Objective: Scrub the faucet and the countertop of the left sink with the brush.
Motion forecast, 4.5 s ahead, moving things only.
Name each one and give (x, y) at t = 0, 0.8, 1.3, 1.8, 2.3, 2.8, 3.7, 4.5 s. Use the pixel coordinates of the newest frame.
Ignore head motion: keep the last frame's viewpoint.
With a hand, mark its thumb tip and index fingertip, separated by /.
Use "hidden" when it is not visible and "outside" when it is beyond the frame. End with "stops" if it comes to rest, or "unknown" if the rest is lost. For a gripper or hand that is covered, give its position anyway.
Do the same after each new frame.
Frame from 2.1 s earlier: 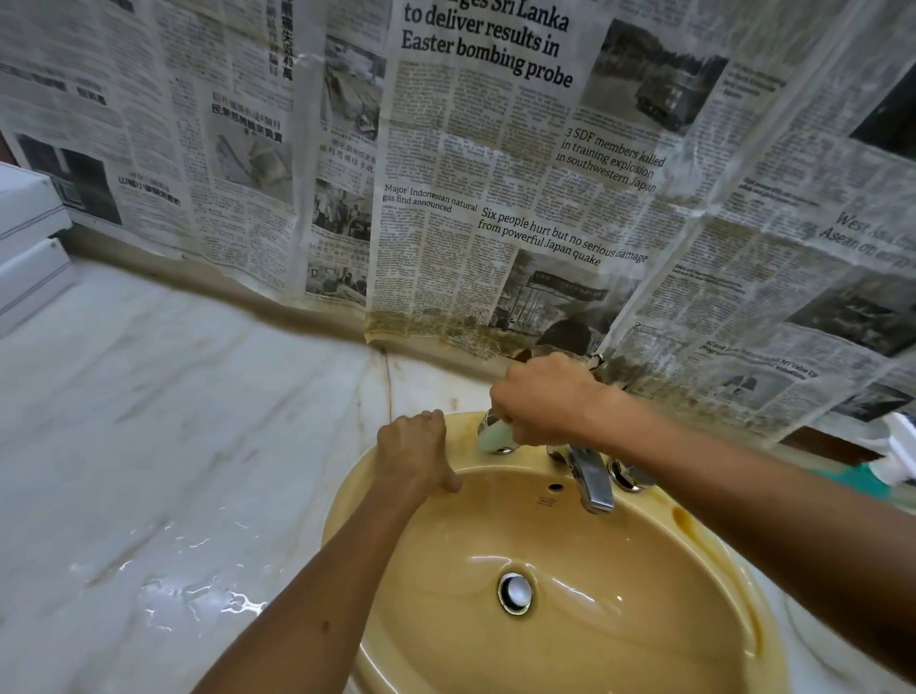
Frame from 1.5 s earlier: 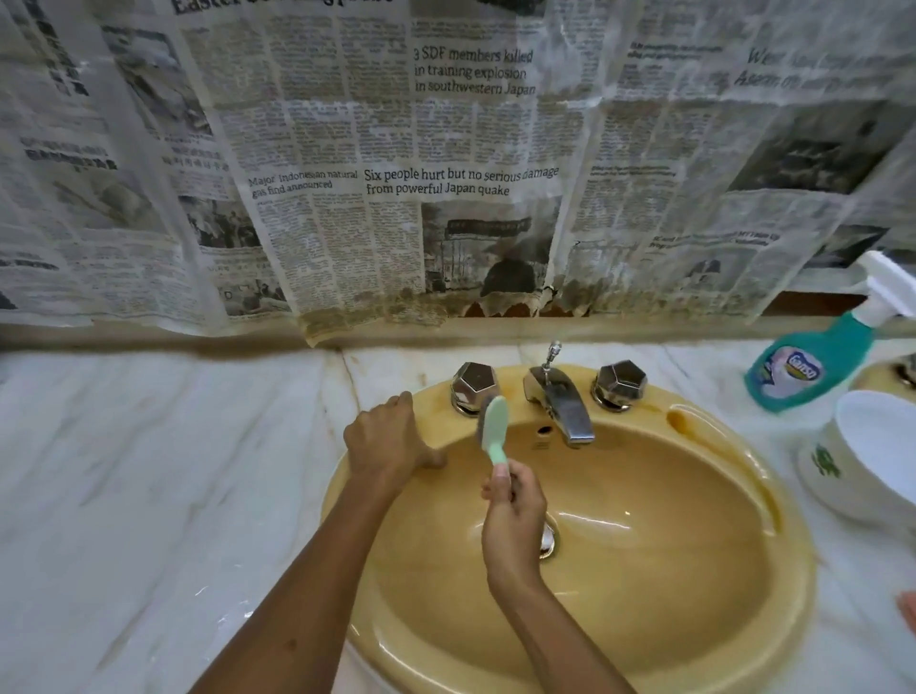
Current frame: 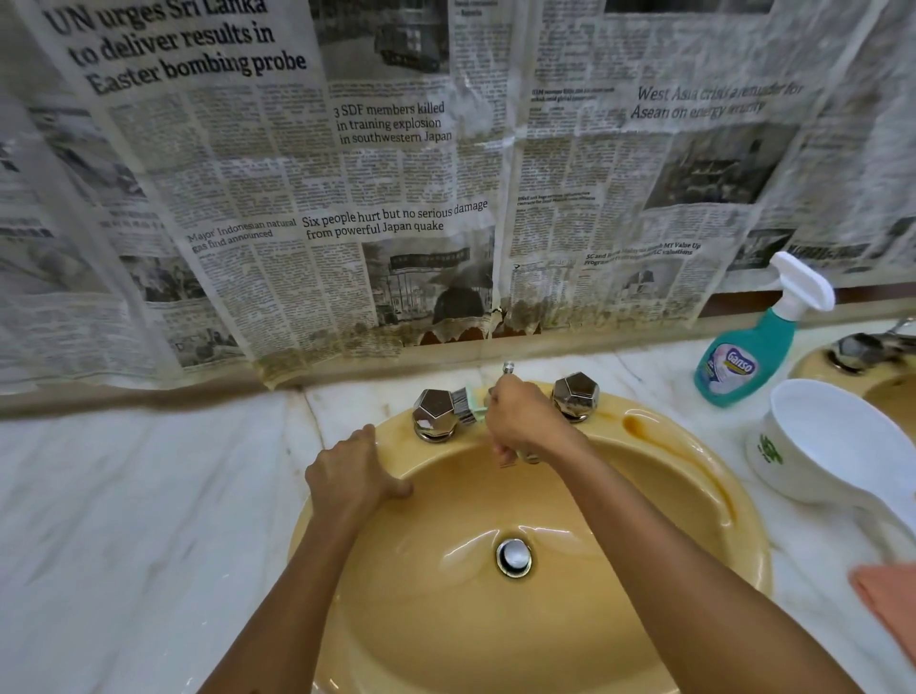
light green scrub brush: (479, 411) (476, 414) (481, 407) (451, 410) (448, 404) (425, 380) (400, 438) (397, 439)
left hand: (411, 483)/(370, 447) (409, 484)/(369, 444) (409, 484)/(370, 440) (408, 483)/(370, 443) (412, 481)/(369, 432) (416, 484)/(370, 434) (388, 495)/(349, 472) (386, 499)/(344, 471)
right hand: (503, 417)/(493, 430) (486, 414)/(479, 422) (500, 396)/(493, 415) (474, 389)/(448, 392) (467, 386)/(445, 384) (447, 383)/(437, 386) (410, 467)/(408, 455) (405, 455)/(411, 452)

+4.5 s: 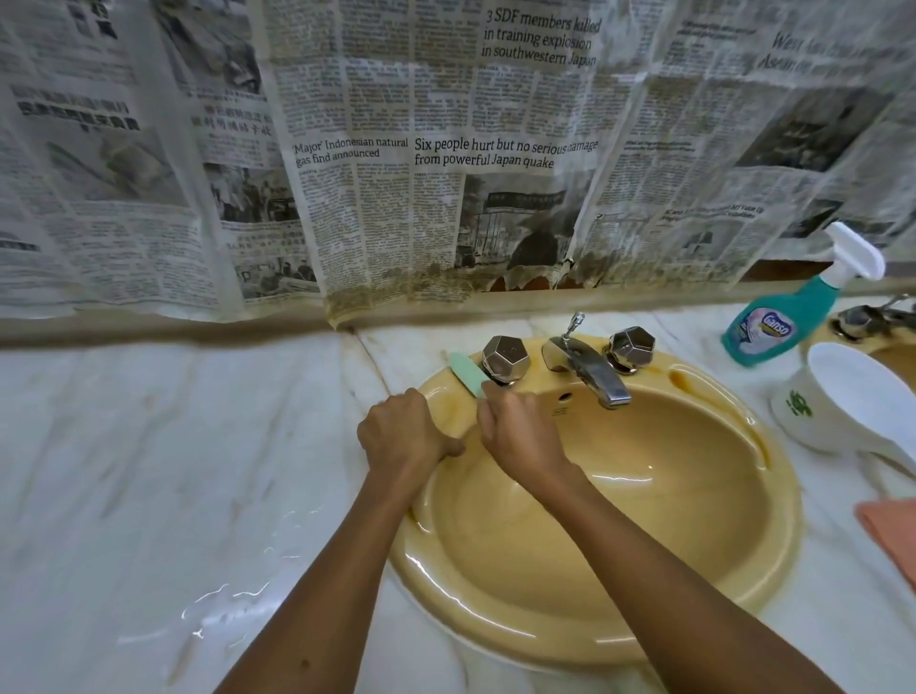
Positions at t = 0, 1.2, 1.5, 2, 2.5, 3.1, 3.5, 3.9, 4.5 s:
light green scrub brush: (475, 384) (459, 364) (469, 377) (535, 440) (552, 413) (567, 402) (558, 374) (549, 348) (544, 349)
right hand: (487, 399)/(486, 397) (472, 369)/(470, 387) (480, 384)/(477, 387) (548, 453)/(538, 439) (556, 433)/(551, 416) (590, 410)/(578, 408) (560, 347)/(543, 344) (570, 353)/(559, 353) (561, 350)/(564, 354)

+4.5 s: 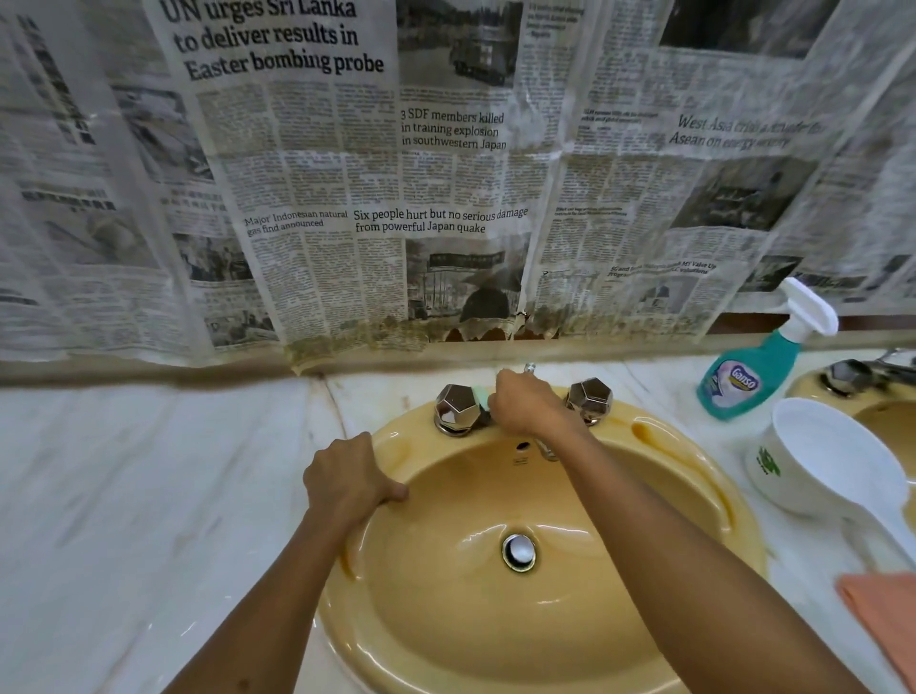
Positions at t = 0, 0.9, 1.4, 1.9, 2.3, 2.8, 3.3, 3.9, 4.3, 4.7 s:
light green scrub brush: (487, 398) (512, 374) (465, 381) (491, 380) (492, 399) (495, 429) (490, 397) (514, 427) (516, 446) (579, 440)
right hand: (503, 399)/(506, 403) (533, 361)/(519, 366) (479, 363)/(463, 372) (514, 361)/(498, 369) (495, 389)/(489, 387) (511, 417)/(516, 419) (499, 376)/(501, 374) (508, 414)/(507, 398) (520, 421)/(517, 405) (592, 439)/(591, 444)

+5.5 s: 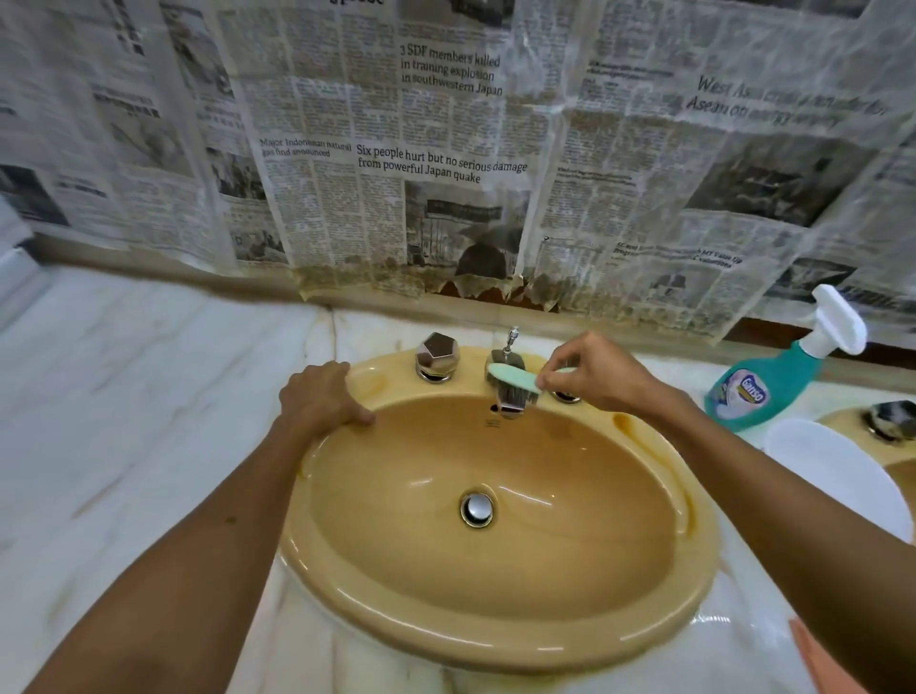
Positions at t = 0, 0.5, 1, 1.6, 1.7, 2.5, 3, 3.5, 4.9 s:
light green scrub brush: (528, 381) (517, 347) (514, 361) (523, 346) (541, 356) (539, 389) (543, 405) (550, 418) (537, 376)
left hand: (381, 421)/(350, 386) (379, 417)/(345, 376) (377, 421)/(349, 384) (403, 409)/(385, 374) stops
right hand: (537, 383)/(541, 388) (531, 346)/(544, 362) (528, 344)/(534, 359) (540, 342)/(536, 353) (556, 347)/(558, 364) (551, 399)/(533, 398) (553, 423)/(556, 443) (556, 433)/(544, 454) (553, 390)/(550, 393)

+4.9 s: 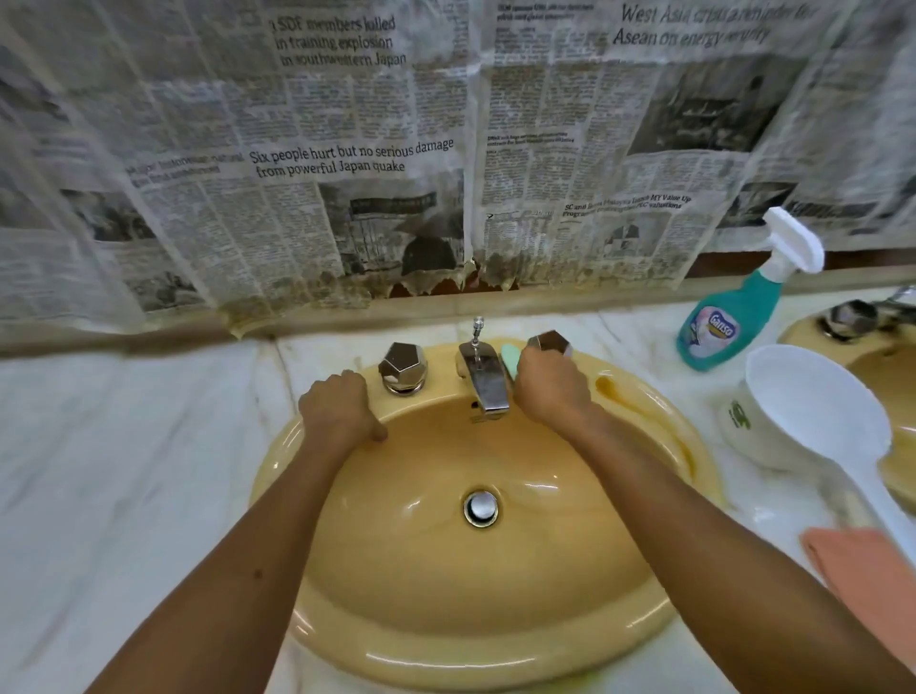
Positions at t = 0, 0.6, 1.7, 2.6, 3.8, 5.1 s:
light green scrub brush: (512, 363) (511, 419) (578, 320) (573, 342) (591, 375) (561, 320)
right hand: (532, 375)/(530, 378) (509, 425)/(514, 426) (596, 321)/(593, 320) (595, 336)/(587, 335) (586, 379)/(584, 394) (566, 305)/(573, 306)

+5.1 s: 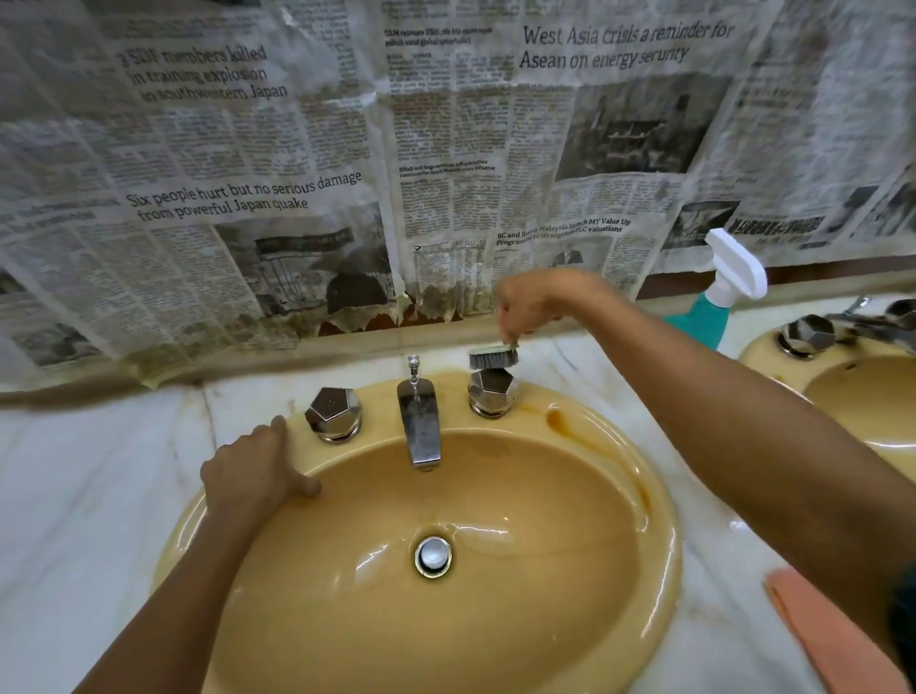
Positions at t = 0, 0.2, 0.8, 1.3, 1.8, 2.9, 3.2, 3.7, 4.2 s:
light green scrub brush: (501, 355) (482, 354) (475, 356) (456, 400) (460, 406) (476, 421) (553, 420) (524, 389) (459, 368)
right hand: (505, 339)/(512, 340) (478, 333)/(485, 331) (483, 339)/(485, 335) (453, 369)/(442, 365) (466, 362)/(463, 360) (497, 431)/(499, 437) (564, 428)/(561, 443) (530, 397)/(538, 394) (474, 364)/(473, 365)

